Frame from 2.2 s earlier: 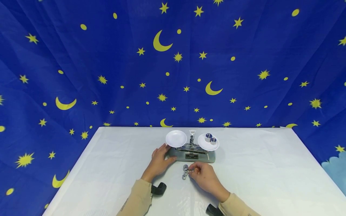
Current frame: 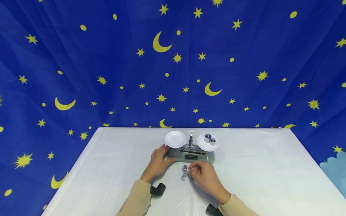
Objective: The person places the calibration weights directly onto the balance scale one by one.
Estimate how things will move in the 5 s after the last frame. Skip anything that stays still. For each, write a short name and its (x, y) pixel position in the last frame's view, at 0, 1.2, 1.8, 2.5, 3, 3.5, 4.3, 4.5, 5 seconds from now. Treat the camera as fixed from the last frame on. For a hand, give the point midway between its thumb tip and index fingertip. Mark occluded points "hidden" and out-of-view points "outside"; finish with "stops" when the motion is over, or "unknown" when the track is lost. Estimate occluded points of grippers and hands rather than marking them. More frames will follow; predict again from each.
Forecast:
small steel calibration weight: (189, 170) (191, 164) (197, 157) (202, 151) (205, 149) (207, 147) stops
right hand: (189, 172) (191, 165) (196, 159) (201, 153) (203, 150) (206, 147) stops

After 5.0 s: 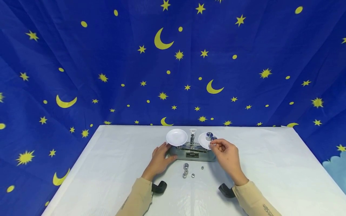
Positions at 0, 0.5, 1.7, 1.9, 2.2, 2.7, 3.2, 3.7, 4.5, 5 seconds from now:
right hand: (210, 145) (210, 144) (204, 148) (202, 150) (200, 154) (197, 160) (197, 162) (199, 162) (200, 165) (201, 168)

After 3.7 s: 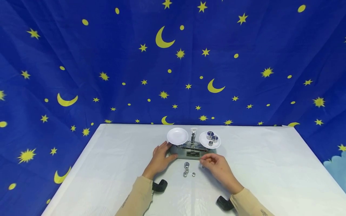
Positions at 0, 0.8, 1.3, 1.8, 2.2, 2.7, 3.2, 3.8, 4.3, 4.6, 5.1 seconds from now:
right hand: (200, 161) (201, 164) (201, 167) (202, 168) (202, 167) (202, 167) (202, 167) stops

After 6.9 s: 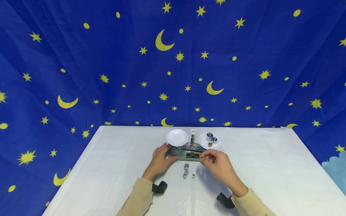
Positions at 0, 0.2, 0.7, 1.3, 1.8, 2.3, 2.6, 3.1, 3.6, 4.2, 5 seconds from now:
tiny steel calibration weight: (201, 158) (200, 157) (201, 155) (202, 152) (205, 149) (206, 145) (206, 143) stops
right hand: (199, 161) (199, 160) (200, 157) (201, 154) (204, 151) (205, 147) (206, 145) (205, 141) stops

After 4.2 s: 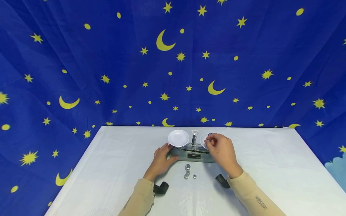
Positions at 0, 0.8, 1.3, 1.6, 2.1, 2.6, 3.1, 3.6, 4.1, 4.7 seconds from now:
right hand: (206, 141) (206, 143) (206, 143) (206, 143) (207, 143) (208, 142) (207, 143) (201, 146) (197, 150) (192, 156)

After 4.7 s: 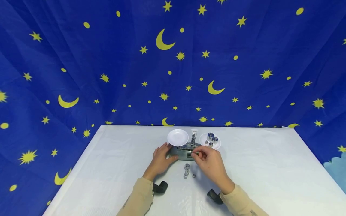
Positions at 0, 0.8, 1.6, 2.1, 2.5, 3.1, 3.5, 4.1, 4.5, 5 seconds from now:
right hand: (191, 155) (188, 162) (185, 165) stops

